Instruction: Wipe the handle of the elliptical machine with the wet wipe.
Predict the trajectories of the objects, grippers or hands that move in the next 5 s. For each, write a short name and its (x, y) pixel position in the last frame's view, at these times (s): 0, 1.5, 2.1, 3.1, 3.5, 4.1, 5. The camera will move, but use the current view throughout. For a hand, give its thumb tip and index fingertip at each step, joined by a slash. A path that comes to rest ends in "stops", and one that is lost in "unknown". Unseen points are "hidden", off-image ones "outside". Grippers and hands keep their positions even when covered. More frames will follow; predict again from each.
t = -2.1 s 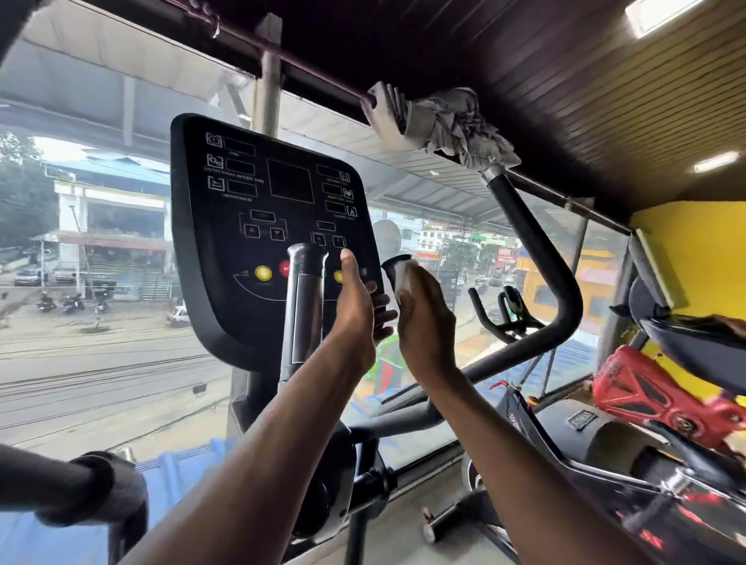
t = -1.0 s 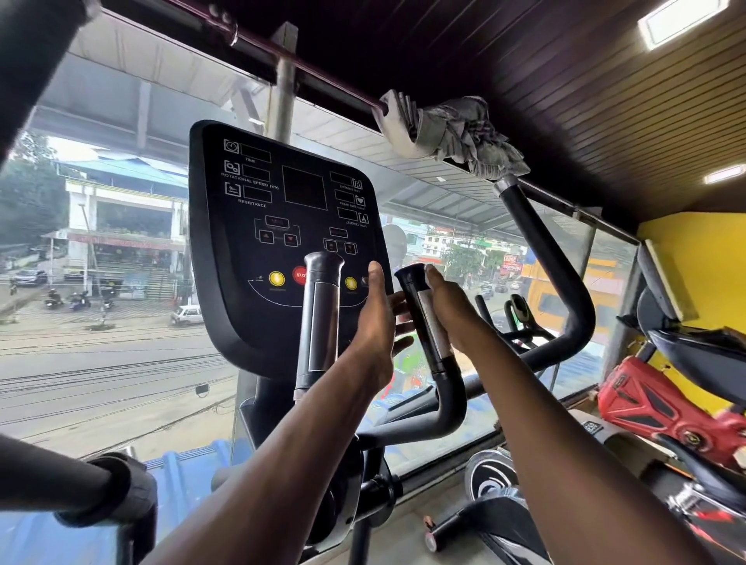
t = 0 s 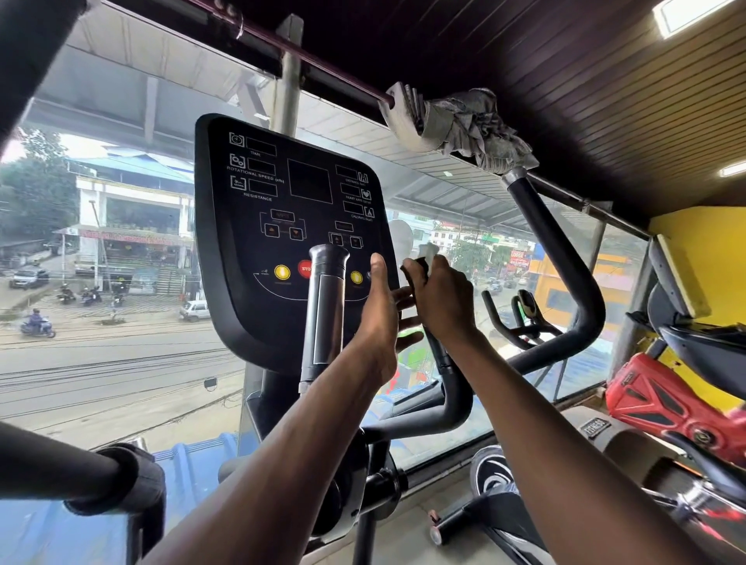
white wet wipe: (427, 253) (444, 311) (461, 355) (465, 428) (462, 434) (452, 379) hidden
left hand: (377, 255)/(427, 289) (396, 261)/(425, 294) (400, 265)/(425, 292) (434, 383)/(462, 390) (469, 443)/(465, 449) (437, 380)/(446, 389) (441, 395)/(457, 396)
right hand: (409, 256)/(427, 266) (421, 340)/(442, 314) (432, 374)/(453, 356) (448, 446)/(476, 406) (446, 481)/(461, 430) (469, 355)/(436, 369) (470, 362)/(440, 381)

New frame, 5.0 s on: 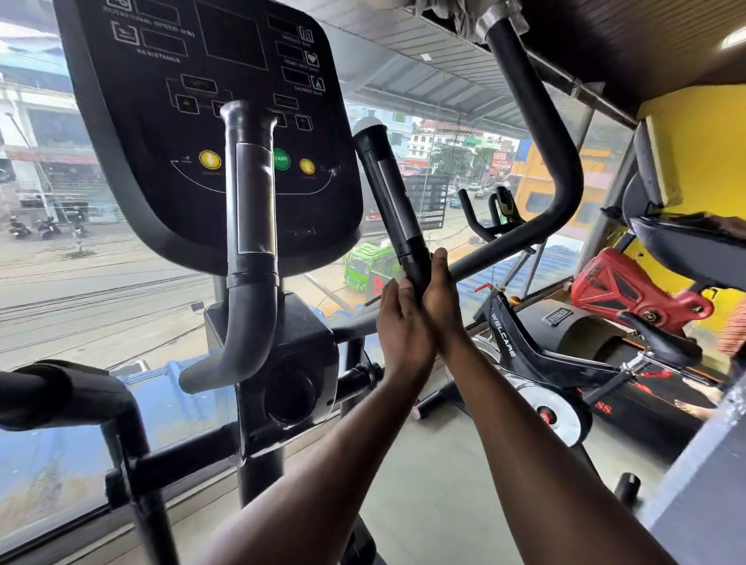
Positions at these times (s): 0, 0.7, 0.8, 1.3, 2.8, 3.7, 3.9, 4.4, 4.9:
white wet wipe: hidden (406, 285) hidden hidden hidden hidden hidden hidden (385, 228)
left hand: (402, 285)/(420, 286) (404, 301)/(397, 263) (398, 309)/(402, 281) (379, 298)/(393, 286) (378, 299)/(397, 308) (371, 311)/(386, 314) (400, 292)/(419, 306) (396, 255)/(417, 270) (376, 225)/(403, 236)
right hand: (433, 251)/(401, 272) (423, 263)/(406, 277) (424, 260)/(411, 283) (417, 265)/(410, 273) (424, 271)/(412, 277) (426, 271)/(412, 278) (427, 270)/(419, 279) (409, 311)/(401, 277) (398, 223)/(386, 227)

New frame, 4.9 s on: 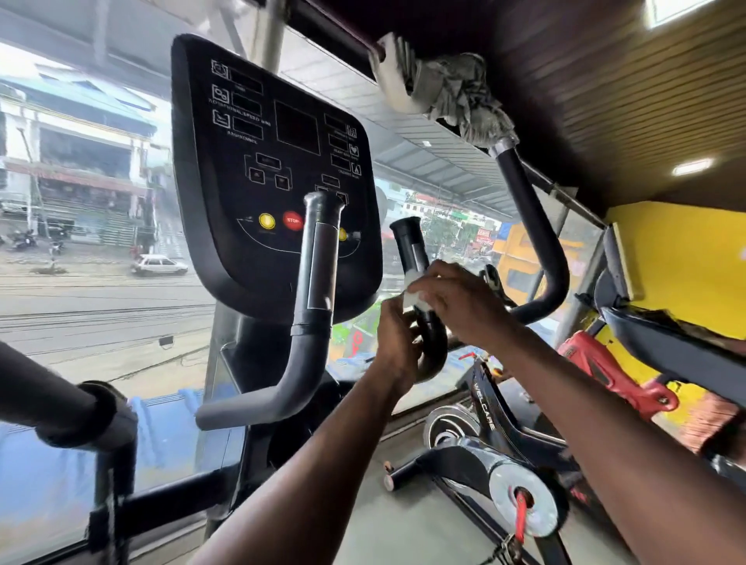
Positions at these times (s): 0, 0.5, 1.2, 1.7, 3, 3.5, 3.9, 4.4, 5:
white wet wipe: (411, 298) (420, 299) (407, 251) (411, 223) hidden hidden hidden hidden hidden
left hand: (404, 294)/(426, 307) (398, 287)/(423, 298) (389, 262)/(430, 283) (382, 259)/(434, 292) (436, 299)/(439, 329) (440, 329)/(450, 353) (415, 337)/(434, 360) (414, 349)/(428, 354) (390, 313)/(427, 329)
right hand: (424, 296)/(413, 297) (427, 303)/(424, 298) (413, 264)/(404, 248) (390, 222)/(390, 239) (450, 323)/(422, 332) (447, 355)/(432, 355) (440, 319)/(440, 308) (407, 316)/(421, 308) (398, 295)/(424, 253)

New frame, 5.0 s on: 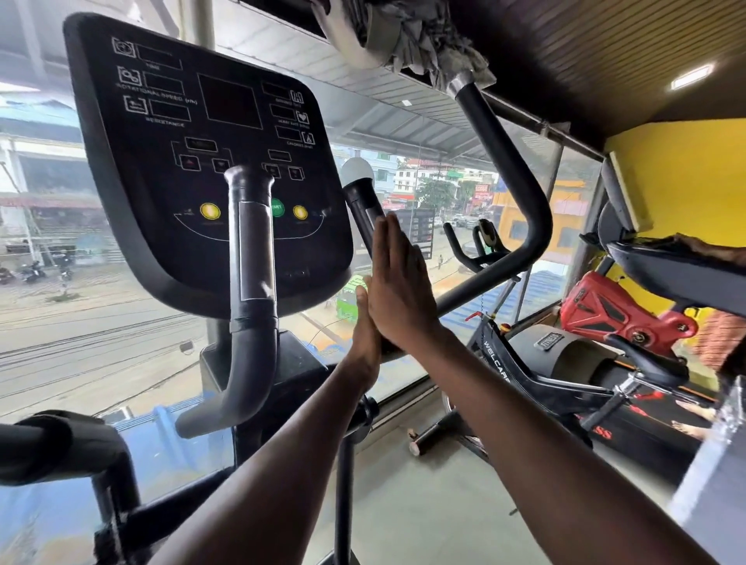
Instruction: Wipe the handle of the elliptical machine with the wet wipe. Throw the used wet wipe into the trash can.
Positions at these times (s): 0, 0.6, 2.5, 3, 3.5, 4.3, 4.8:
left hand: (360, 288)/(403, 299) (365, 299)/(406, 323) (398, 347)/(399, 346) (482, 454)/(478, 479) unknown
right hand: (363, 268)/(383, 217) (384, 276)/(393, 288) (416, 342)/(407, 341) (489, 448)/(474, 424) unknown

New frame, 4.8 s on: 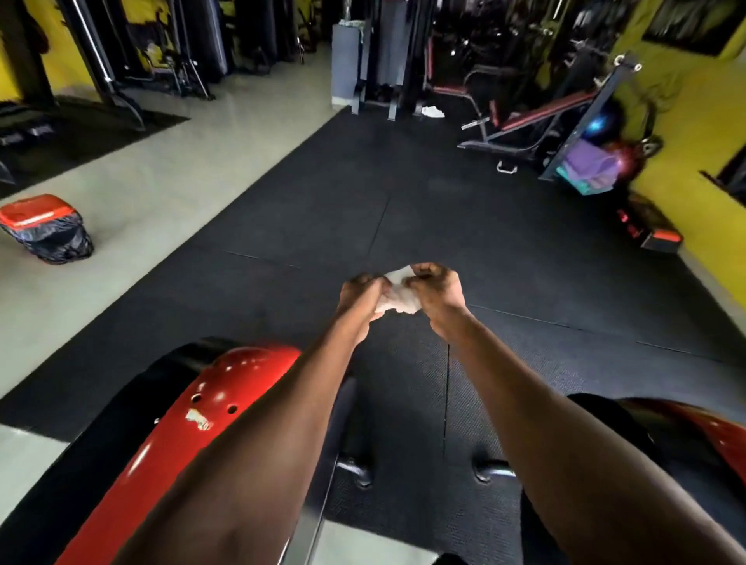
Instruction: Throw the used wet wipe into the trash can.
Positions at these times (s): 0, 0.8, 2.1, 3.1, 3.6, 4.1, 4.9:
white wet wipe: (400, 291) (358, 151) (80, 110) outside outside outside (7, 199)
left hand: (388, 287)/(390, 282) (347, 160)/(354, 148) (71, 110)/(68, 108) outside outside outside (5, 202)/(7, 206)
right hand: (405, 279)/(408, 266) (361, 147)/(359, 141) (74, 105)/(74, 102) outside outside outside (3, 195)/(8, 204)

